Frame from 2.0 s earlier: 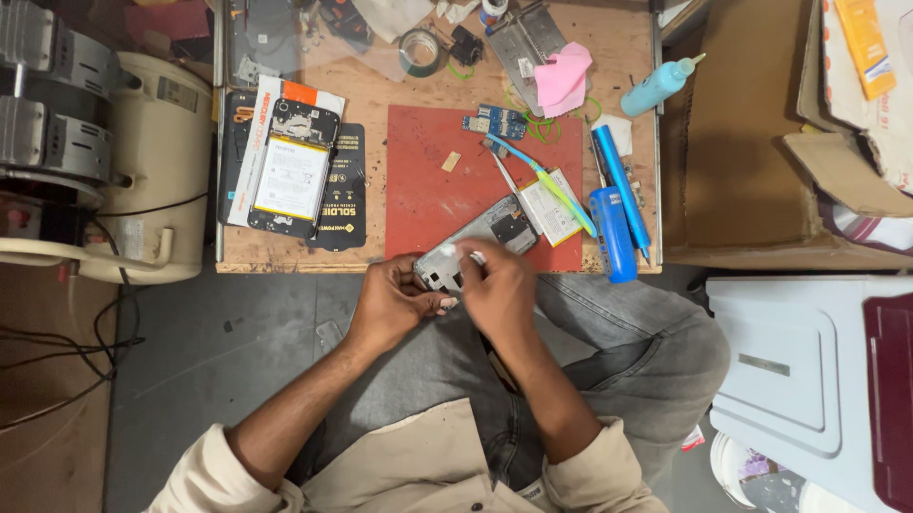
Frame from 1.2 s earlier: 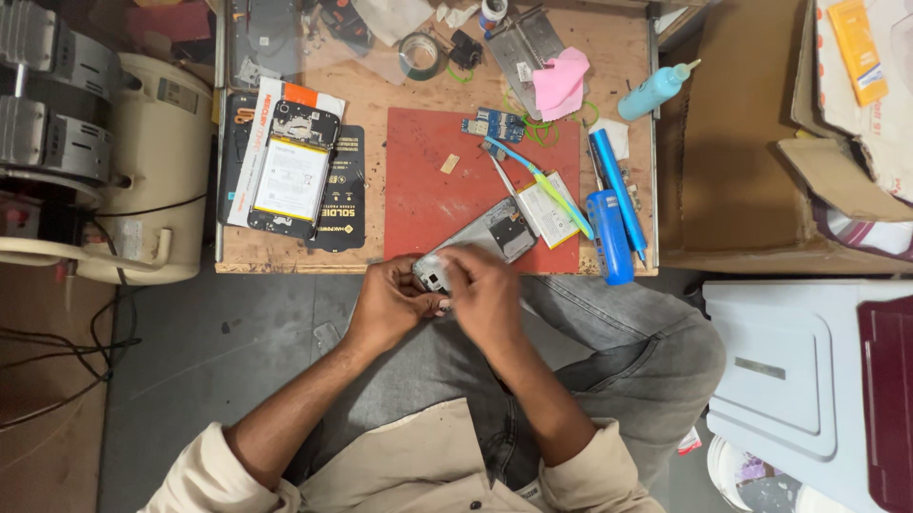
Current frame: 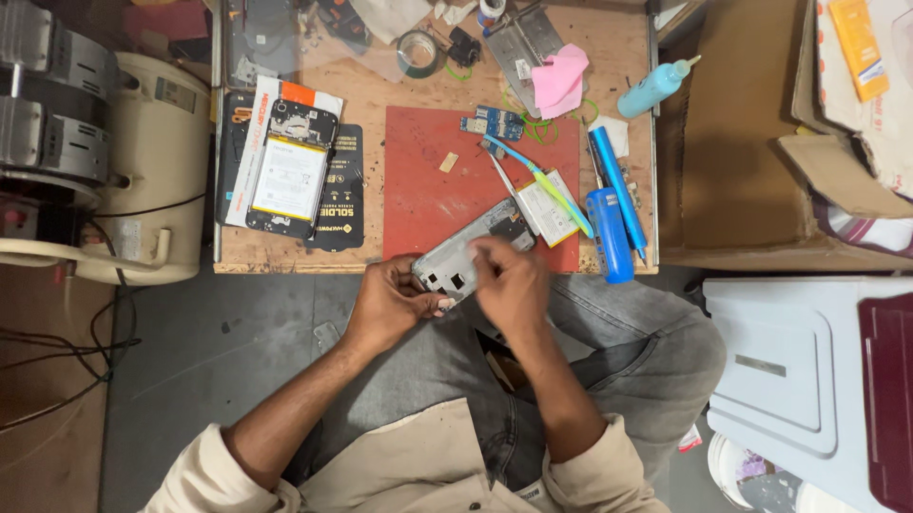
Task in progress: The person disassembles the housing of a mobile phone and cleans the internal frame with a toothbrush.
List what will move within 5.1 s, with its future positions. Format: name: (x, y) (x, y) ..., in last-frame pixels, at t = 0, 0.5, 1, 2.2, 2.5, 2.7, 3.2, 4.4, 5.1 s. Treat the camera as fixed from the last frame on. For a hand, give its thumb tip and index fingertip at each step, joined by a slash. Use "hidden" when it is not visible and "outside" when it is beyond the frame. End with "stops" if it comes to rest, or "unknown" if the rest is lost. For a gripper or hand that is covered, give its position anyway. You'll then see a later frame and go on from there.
small steel scalpel blade: (475, 252) (472, 250) hidden (477, 232) (479, 231) (474, 238) (504, 222) (509, 230) (504, 230)
right hand: (468, 251)/(469, 246) (473, 253)/(473, 248) (468, 252)/(473, 252) (486, 225)/(487, 226) (488, 225)/(489, 227) (482, 232)/(485, 234) (502, 222)/(500, 224) (508, 229)/(513, 233) (511, 226)/(514, 229)

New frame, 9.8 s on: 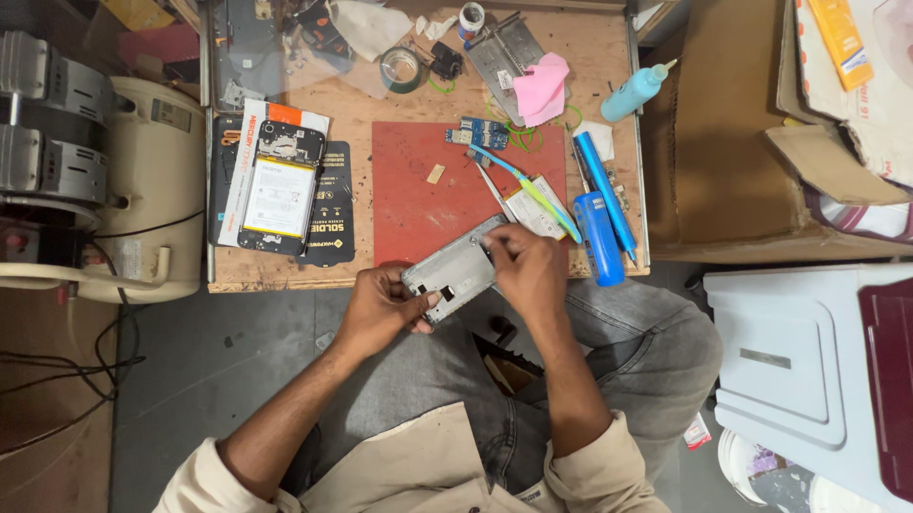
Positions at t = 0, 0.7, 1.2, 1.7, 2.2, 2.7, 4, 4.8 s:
small steel scalpel blade: (482, 241) (511, 225) (510, 224) (495, 232) (480, 241) (482, 241) (502, 231) (521, 222)
right hand: (492, 235)/(495, 235) (510, 225)/(513, 226) (506, 223)/(510, 223) (497, 230)/(500, 227) (487, 234)/(491, 230) (490, 237)/(492, 233) (498, 231)/(501, 225) (534, 222)/(522, 216)

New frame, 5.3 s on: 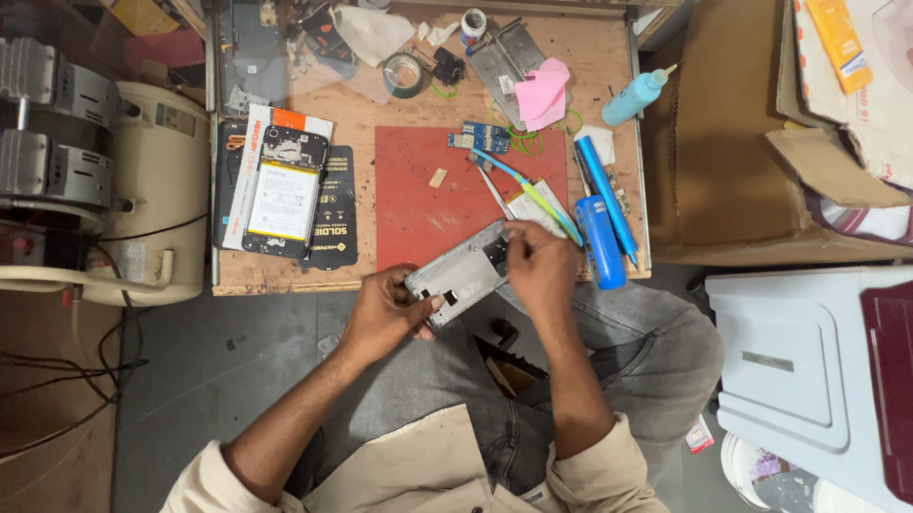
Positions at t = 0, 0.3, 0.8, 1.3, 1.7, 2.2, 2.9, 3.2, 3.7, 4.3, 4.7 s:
grey metal phone frame: (465, 272) (466, 272) (465, 273) (465, 272) (464, 273) (462, 262) (413, 222) (423, 244) stops
blue and green toothbrush: (528, 188) (528, 188) (528, 188) (528, 188) (528, 188) (528, 188) (528, 188) (520, 196) (463, 242) (442, 262) (488, 229)
left hand: (438, 298)/(433, 284) (438, 299)/(432, 282) (438, 300)/(433, 286) (437, 299)/(432, 284) (437, 299)/(432, 285) (422, 281)/(424, 284) (378, 253)/(387, 258) (387, 258)/(392, 255) stops
right hand: (515, 233)/(508, 225) (507, 237)/(505, 233) (520, 229)/(516, 225) (518, 229)/(514, 222) (520, 229)/(516, 225) (532, 222)/(527, 211) (509, 236)/(511, 226) (528, 223)/(536, 206) (497, 264)/(475, 245) (469, 274)/(461, 265) (507, 243)/(502, 229)

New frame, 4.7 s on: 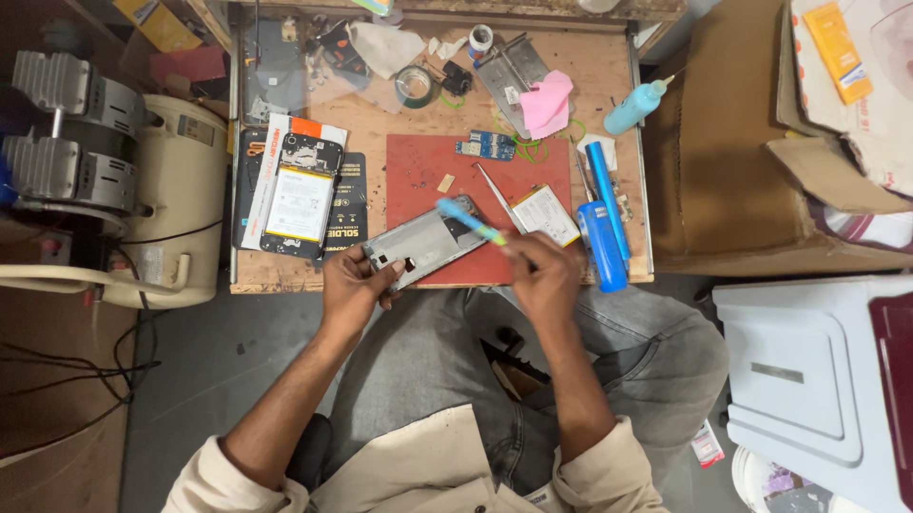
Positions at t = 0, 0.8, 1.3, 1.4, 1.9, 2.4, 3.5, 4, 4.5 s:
grey metal phone frame: (425, 244) (465, 274) (463, 270) (449, 262) (432, 247) (429, 241) (455, 273) (420, 306) (420, 306)
blue and green toothbrush: (491, 235) (496, 252) (525, 246) (572, 235) (510, 233) (525, 233) (533, 236) (476, 274) (476, 268)
left hand: (398, 264)/(396, 256) (439, 309)/(433, 284) (437, 304)/(436, 282) (425, 295)/(415, 271) (409, 281)/(398, 263) (399, 276)/(390, 258) (425, 288)/(398, 238) (437, 297)/(428, 275) (426, 293)/(424, 277)
right hand: (509, 248)/(505, 235) (494, 252)/(499, 250) (510, 252)/(508, 257) (550, 249)/(540, 265) (525, 240)/(518, 223) (548, 247)/(535, 226) (501, 261)/(513, 265) (456, 297)/(459, 292) (453, 295)/(459, 291)

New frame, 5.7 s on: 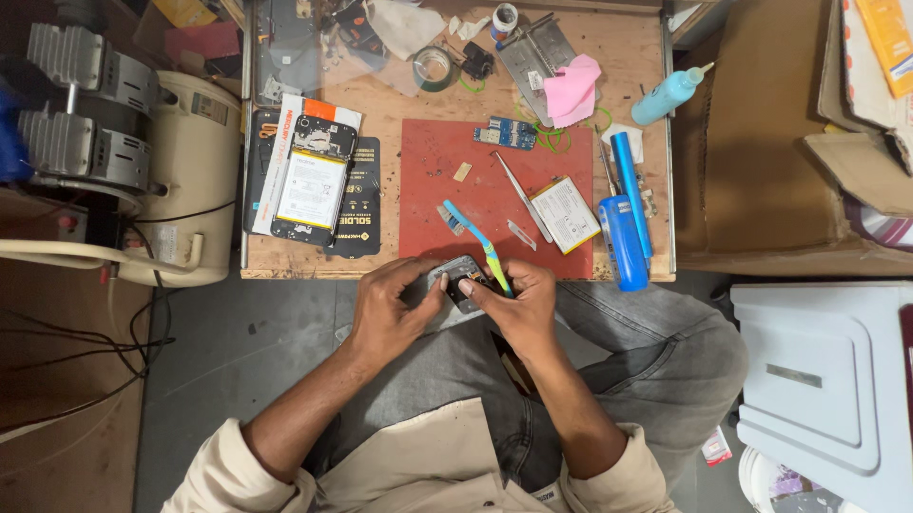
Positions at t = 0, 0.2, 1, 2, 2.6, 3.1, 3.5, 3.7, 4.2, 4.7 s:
grey metal phone frame: (432, 296) (432, 296) (435, 297) (445, 299) (440, 289) (441, 295) (429, 272) (420, 256) (381, 233) (335, 220)
blue and green toothbrush: (491, 256) (491, 256) (495, 250) (500, 249) (499, 247) (518, 244) (485, 250) (446, 269) (440, 302) (434, 285)
left hand: (442, 283)/(441, 266) (439, 281)/(439, 265) (437, 281)/(444, 259) (446, 286)/(450, 271) (439, 276)/(442, 261) (441, 288)/(444, 268) (404, 256)/(436, 228) (364, 237)/(440, 226) (323, 225)/(412, 212) (278, 225)/(344, 182)
right hand: (468, 285)/(475, 280) (468, 285)/(474, 281) (471, 280)/(474, 277) (513, 257)/(516, 240) (515, 256)/(519, 241) (537, 254)/(532, 243) (497, 259)/(497, 245) (465, 278)/(466, 264) (466, 304)/(459, 292) (455, 292)/(456, 286)

